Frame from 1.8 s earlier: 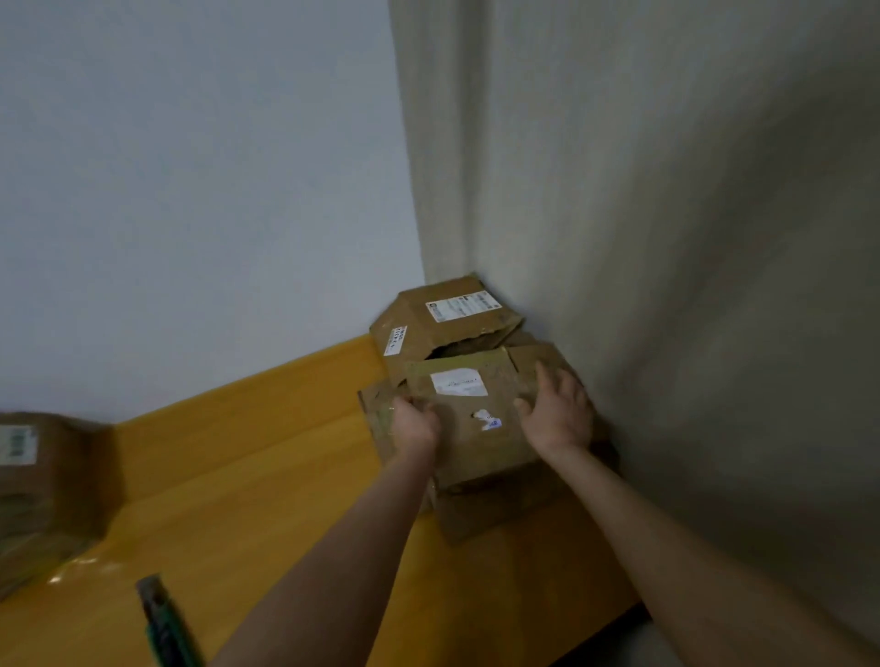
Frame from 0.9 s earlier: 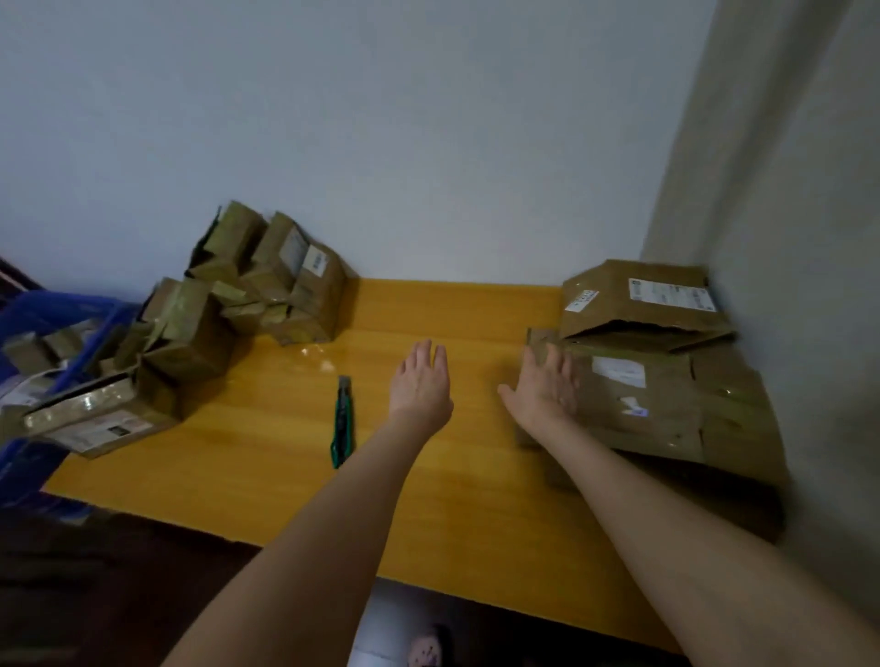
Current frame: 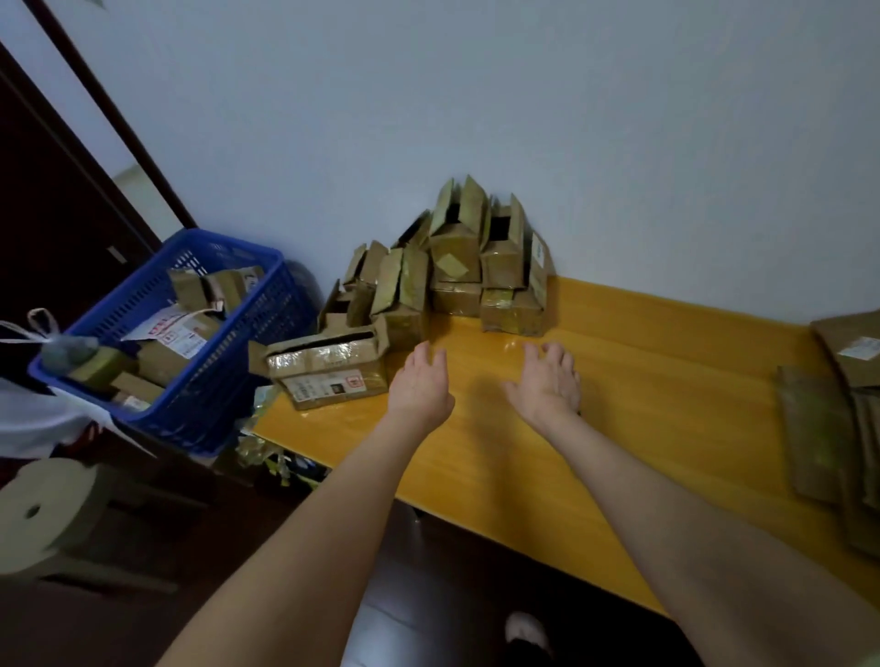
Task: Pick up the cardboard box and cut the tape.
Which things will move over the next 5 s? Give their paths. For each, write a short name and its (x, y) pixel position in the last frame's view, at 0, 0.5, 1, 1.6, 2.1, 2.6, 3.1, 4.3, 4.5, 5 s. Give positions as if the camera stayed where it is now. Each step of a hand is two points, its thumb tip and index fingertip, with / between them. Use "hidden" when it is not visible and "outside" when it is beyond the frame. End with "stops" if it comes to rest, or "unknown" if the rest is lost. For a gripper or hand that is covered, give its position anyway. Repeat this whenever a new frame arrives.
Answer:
small taped HYNA cardboard box: (401, 296) (401, 296) (405, 288) (421, 317) (455, 350) (474, 358) (501, 371) (471, 389) (472, 390) (479, 366)
green utility knife: (576, 425) (576, 425) (576, 425) (576, 425) (576, 425) (576, 425) (576, 425) (553, 413) (551, 416) (538, 410)
left hand: (445, 388)/(438, 338) (386, 293)/(383, 265) (384, 279)/(384, 262) (395, 290)/(394, 287) (434, 285)/(429, 285) (469, 271)/(458, 299) (465, 338)/(465, 316) (491, 412)/(513, 347) (483, 408)/(508, 346) (483, 397)/(513, 328)
right hand: (504, 375)/(527, 345) (431, 302)/(455, 282) (386, 283)/(434, 279) (445, 315)/(449, 313) (497, 329)/(504, 360) (489, 377)/(498, 382) (514, 365)/(567, 376) (554, 432)/(571, 423) (541, 407)/(551, 414) (542, 390)/(539, 398)

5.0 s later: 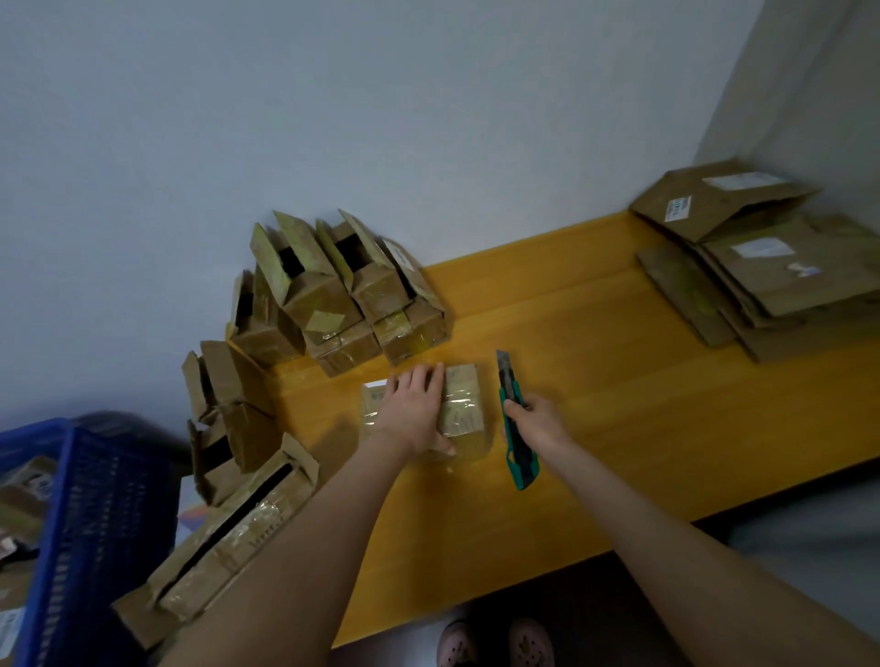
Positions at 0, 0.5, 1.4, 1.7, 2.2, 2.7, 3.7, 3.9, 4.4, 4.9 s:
green utility knife: (516, 421) (527, 439) (531, 458) (547, 464) (491, 399) (468, 377) (485, 394) (482, 379) (485, 393) (473, 387)
left hand: (459, 446)/(441, 355) (451, 448)/(439, 363) (455, 449)/(441, 363) (456, 450)/(442, 362) (462, 415)/(406, 356) (415, 383)/(382, 379) (422, 399)/(398, 406) (419, 390)/(386, 386) (420, 390)/(384, 377) (423, 397)/(403, 393)
right hand: (506, 399)/(506, 406) (510, 425)/(514, 389) (510, 444)/(505, 405) (522, 456)/(518, 425) (479, 387)/(487, 394) (450, 368)/(456, 362) (464, 384)/(471, 372) (458, 370)/(467, 359) (472, 390)/(469, 361) (466, 397)/(471, 352)

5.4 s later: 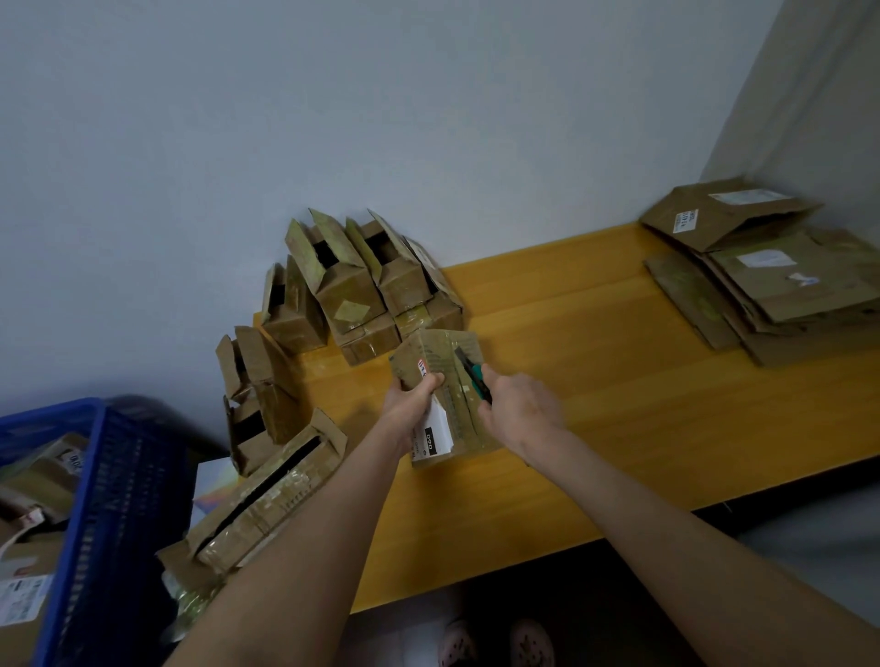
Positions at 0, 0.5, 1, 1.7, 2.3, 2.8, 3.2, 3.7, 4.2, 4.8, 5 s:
small taped HYNA cardboard box: (445, 393) (455, 384) (460, 388) (459, 389) (451, 381) (415, 362) (436, 368) (444, 374) (433, 377) (440, 389) (438, 391)
green utility knife: (483, 386) (495, 374) (497, 376) (498, 378) (486, 381) (496, 409) (506, 385) (507, 380) (519, 393) (527, 406) (532, 415)
left hand: (440, 376)/(421, 380) (448, 366)/(433, 369) (452, 366)/(437, 378) (453, 367)/(441, 380) (447, 365)/(433, 371) (415, 341)/(388, 358) (432, 364)/(420, 385) (445, 410)/(448, 324) (457, 408)/(442, 334) (457, 415)/(436, 338) (458, 409)/(432, 337)
right hand: (486, 390)/(486, 359) (487, 368)/(487, 332) (489, 365)/(489, 337) (488, 366)/(487, 334) (491, 382)/(487, 359) (495, 414)/(489, 387) (496, 371)/(499, 372) (501, 368)/(504, 367) (509, 379)/(515, 364) (515, 397)/(503, 364) (518, 405)/(505, 370)

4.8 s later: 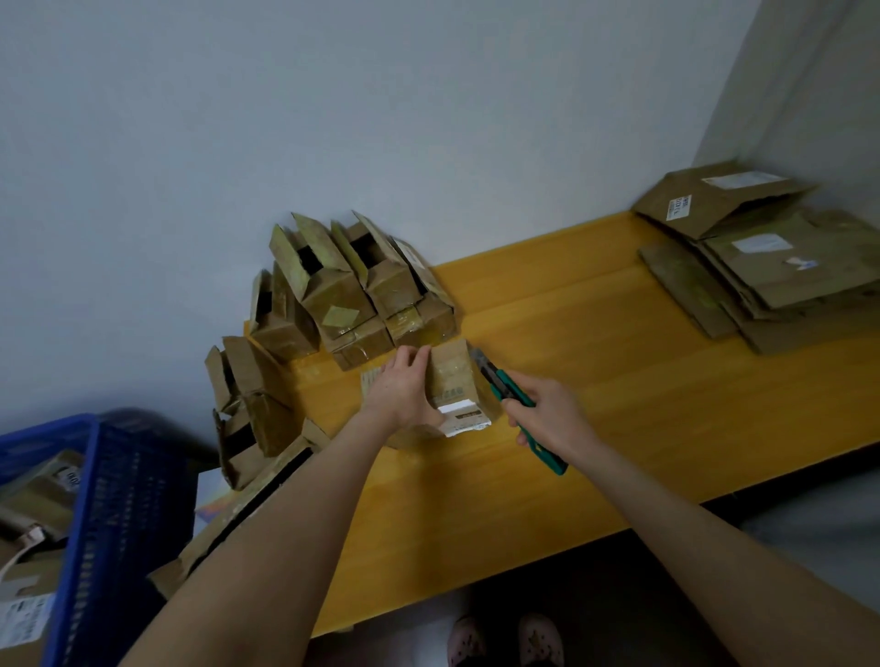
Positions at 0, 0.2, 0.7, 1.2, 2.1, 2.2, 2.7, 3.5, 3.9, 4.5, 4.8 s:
small taped HYNA cardboard box: (432, 393) (429, 396) (427, 392) (442, 413) (438, 423) (437, 424) (443, 424) (450, 426) (462, 416) (462, 389) (448, 374)
green utility knife: (518, 410) (529, 420) (541, 404) (491, 395) (495, 443) stops
left hand: (450, 419)/(425, 341) (450, 414)/(422, 341) (456, 389)/(401, 343) (457, 394)/(392, 372) (432, 408)/(395, 375) (425, 403)/(399, 383) (407, 414)/(413, 421) (412, 439)/(414, 435) (430, 403)/(424, 421) (419, 372)/(413, 391) (427, 345)/(426, 339)
right hand: (507, 400)/(493, 366) (510, 408)/(496, 372) (519, 394)/(522, 373) (507, 417)/(519, 385) (452, 419)/(459, 426) (452, 420)/(458, 426) (456, 418)/(463, 419) (465, 417)/(478, 422) (443, 395)/(505, 374) (493, 383)/(536, 322) (482, 347)/(506, 309)

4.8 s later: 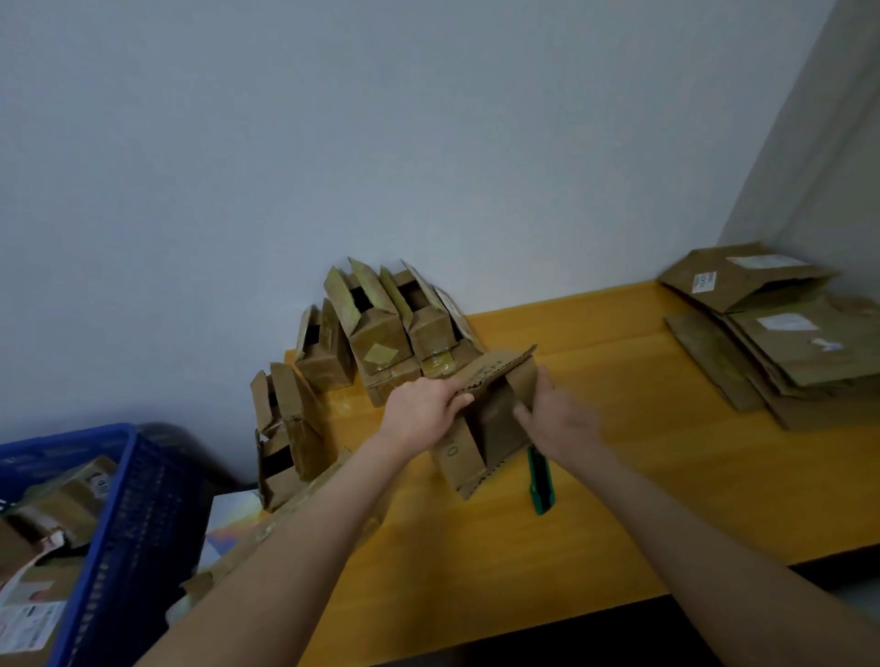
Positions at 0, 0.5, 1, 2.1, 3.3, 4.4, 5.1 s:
small taped HYNA cardboard box: (484, 417) (466, 361) (471, 330) (489, 363) (490, 377) (502, 385) (483, 378)
left hand: (469, 387)/(466, 382) (441, 378)/(388, 360) (400, 327)/(396, 311) (377, 391)/(413, 352) (448, 400)/(429, 346) (422, 346)/(426, 378) (391, 348)/(407, 360)
right hand: (517, 394)/(541, 361) (537, 362)/(533, 383) (549, 347)/(536, 338) (537, 355)/(536, 331) (531, 411)/(543, 342) (531, 388)/(547, 384) (566, 371)/(555, 376)

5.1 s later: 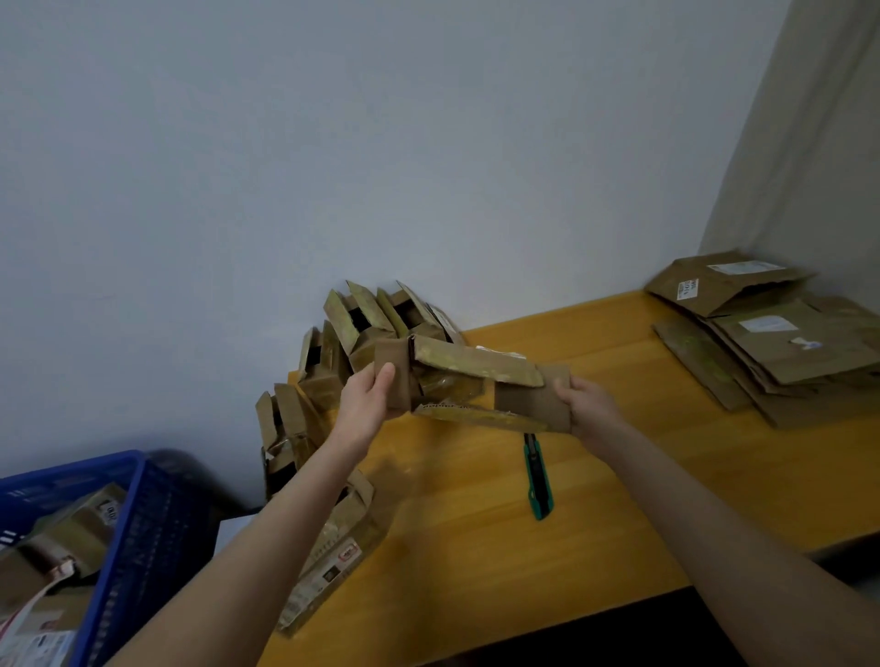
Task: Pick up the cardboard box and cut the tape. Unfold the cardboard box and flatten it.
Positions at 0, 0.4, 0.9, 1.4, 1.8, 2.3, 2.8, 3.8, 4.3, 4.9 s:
small taped HYNA cardboard box: (474, 386) (456, 408) (484, 427) (473, 501) (471, 506) (477, 497) (480, 494) (474, 495) (476, 491) (469, 489)
green utility knife: (536, 473) (536, 473) (536, 473) (536, 473) (526, 431) (536, 446) (559, 448) stops
left hand: (387, 362)/(403, 372) (398, 374)/(417, 367) (431, 417)/(405, 415) (504, 511)/(478, 450) (503, 525)/(477, 464) (506, 520)/(483, 461) (502, 501)/(476, 453) (464, 504)/(436, 476) (466, 509)/(439, 476) (433, 501)/(400, 465)
right hand: (553, 378)/(544, 383) (506, 398)/(524, 431) (525, 430)/(549, 419) (515, 461)/(520, 453) (535, 450)/(547, 453) (536, 441)/(549, 443) (520, 426)/(525, 408) (468, 469)/(474, 438) (470, 502)/(478, 467) (514, 488)/(551, 458)

